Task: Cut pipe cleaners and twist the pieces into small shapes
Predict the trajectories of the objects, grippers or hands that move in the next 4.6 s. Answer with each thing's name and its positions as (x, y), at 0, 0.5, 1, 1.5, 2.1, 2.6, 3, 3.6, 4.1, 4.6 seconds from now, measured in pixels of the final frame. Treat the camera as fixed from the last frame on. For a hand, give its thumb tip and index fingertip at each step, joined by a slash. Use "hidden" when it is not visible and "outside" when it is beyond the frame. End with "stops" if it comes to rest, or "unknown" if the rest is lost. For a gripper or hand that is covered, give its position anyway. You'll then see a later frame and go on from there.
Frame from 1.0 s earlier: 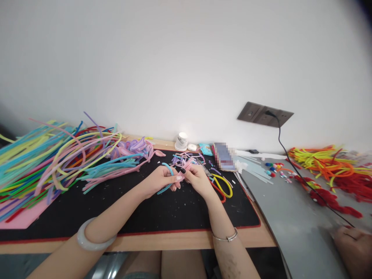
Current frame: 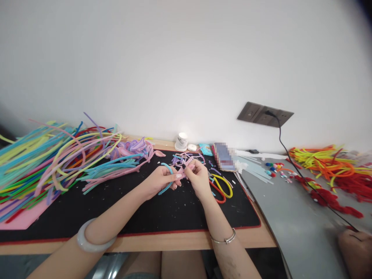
pink and blue pipe cleaner bundle: (180, 174) (179, 173) (179, 177) (181, 175) (182, 174) (181, 170) (180, 169) (179, 171) (177, 168) (176, 167)
left hand: (182, 175)/(179, 180) (182, 175)/(177, 181) (183, 179)/(179, 185) (185, 177)/(181, 183) (183, 175)/(180, 179) (180, 167)/(179, 174) (180, 170)/(179, 168) (181, 169)/(178, 173) (177, 165)/(176, 170) (176, 165)/(174, 170)
right hand: (185, 167)/(190, 171) (185, 167)/(192, 166) (181, 171)/(184, 170) (185, 165)/(187, 178) (189, 163)/(190, 175) (189, 161)/(190, 173) (188, 163)/(190, 173) (186, 164)/(187, 174) (186, 164)/(186, 173) (185, 164)/(186, 171)

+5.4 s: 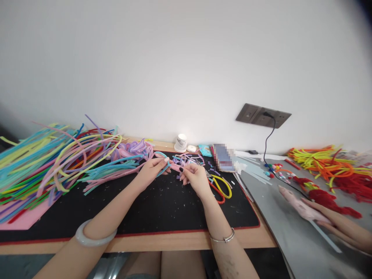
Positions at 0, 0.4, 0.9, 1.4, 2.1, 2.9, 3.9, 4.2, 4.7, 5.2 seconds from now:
pink and blue pipe cleaner bundle: (173, 166) (173, 168) (174, 170) (172, 169) (172, 168) (171, 170) (175, 175) (176, 193) (179, 179) (177, 172)
left hand: (170, 161)/(171, 166) (172, 169)/(171, 173) (173, 167)/(173, 172) (172, 163)/(168, 174) (172, 166)/(166, 174) (171, 165)/(166, 174) (175, 172)/(173, 178) (179, 192)/(173, 199) (177, 176)/(173, 181) (174, 167)/(171, 174)
right hand: (181, 168)/(183, 174) (181, 169)/(183, 175) (181, 171)/(182, 176) (180, 171)/(181, 177) (181, 171)/(183, 175) (180, 171)/(182, 177) (180, 172)/(181, 174) (173, 183)/(174, 179) (181, 171)/(183, 174) (183, 170)/(182, 177)

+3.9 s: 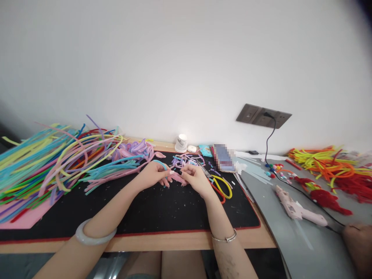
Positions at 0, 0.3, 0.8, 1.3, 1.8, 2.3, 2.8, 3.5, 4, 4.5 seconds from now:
pink and blue pipe cleaner bundle: (175, 175) (176, 193) (179, 179) (177, 172) (176, 170) (177, 174) (177, 174) (178, 180) (177, 180) (175, 164)
left hand: (176, 172)/(173, 178) (180, 192)/(173, 199) (178, 176)/(173, 181) (174, 167)/(172, 174) (175, 168)/(172, 175) (176, 170)/(174, 176) (177, 173)/(174, 175) (180, 176)/(179, 180) (179, 177)/(176, 181) (175, 169)/(175, 170)
right hand: (181, 172)/(182, 174) (174, 183)/(174, 179) (182, 171)/(184, 174) (183, 170)/(183, 177) (179, 173)/(174, 168) (182, 172)/(177, 175) (183, 170)/(182, 173) (182, 172)/(182, 175) (182, 172)/(182, 176) (179, 174)/(180, 171)

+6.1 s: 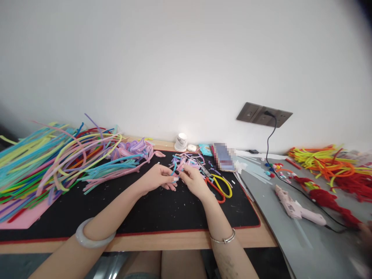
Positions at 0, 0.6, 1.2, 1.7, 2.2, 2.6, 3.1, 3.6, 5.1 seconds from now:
left hand: (179, 179)/(177, 182) (181, 183)/(177, 187) (178, 168)/(178, 173) (177, 166)/(175, 170) (177, 169)/(176, 172) (178, 169)/(177, 173) (179, 171)/(178, 175) (179, 173)/(180, 173) (179, 172)/(174, 182)
right hand: (179, 172)/(183, 178) (179, 173)/(181, 174) (186, 164)/(189, 169) (188, 163)/(190, 168) (189, 165)/(188, 168) (189, 163)/(191, 167) (185, 164)/(188, 168) (183, 166)/(186, 170) (178, 172)/(182, 180)

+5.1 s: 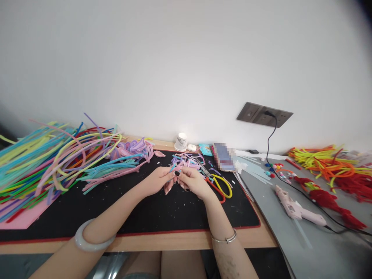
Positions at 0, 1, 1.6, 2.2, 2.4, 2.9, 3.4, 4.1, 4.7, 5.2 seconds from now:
left hand: (179, 172)/(174, 182) (176, 179)/(173, 187) (171, 177)/(173, 178) (177, 178)/(175, 186) (176, 178)/(175, 186) (181, 177)/(176, 187) (180, 174)/(177, 185) (178, 177)/(175, 185) (179, 174)/(174, 185) (175, 176)/(171, 183)
right hand: (178, 172)/(182, 180) (179, 173)/(182, 182) (179, 168)/(183, 181) (180, 169)/(181, 182) (180, 171)/(179, 183) (180, 169)/(183, 180) (184, 164)/(184, 177) (181, 170)/(183, 179) (181, 167)/(186, 178) (179, 170)/(184, 178)

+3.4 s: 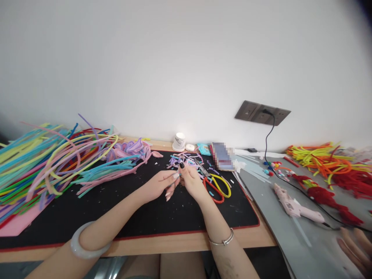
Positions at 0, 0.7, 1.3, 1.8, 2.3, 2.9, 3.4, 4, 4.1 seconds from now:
pink and blue pipe cleaner bundle: (178, 173) (178, 173) (176, 178) (176, 173) (175, 172) (175, 168) (166, 163) (171, 162) (171, 163)
scissors with red and yellow handles: (214, 184) (214, 184) (214, 184) (214, 184) (214, 184) (214, 184) (213, 184) (220, 176) (220, 174)
left hand: (178, 175)/(175, 186) (176, 177)/(173, 186) (177, 175)/(172, 186) (174, 177)/(170, 183) (175, 169)/(176, 178) (173, 166)/(172, 172) (170, 162)/(170, 164) stops
right hand: (182, 165)/(182, 178) (180, 171)/(181, 180) (179, 168)/(184, 178) (178, 171)/(182, 178) (180, 166)/(184, 176) (182, 167)/(185, 170) (212, 173)/(211, 168) (218, 182)/(221, 182) (219, 181)/(221, 179)

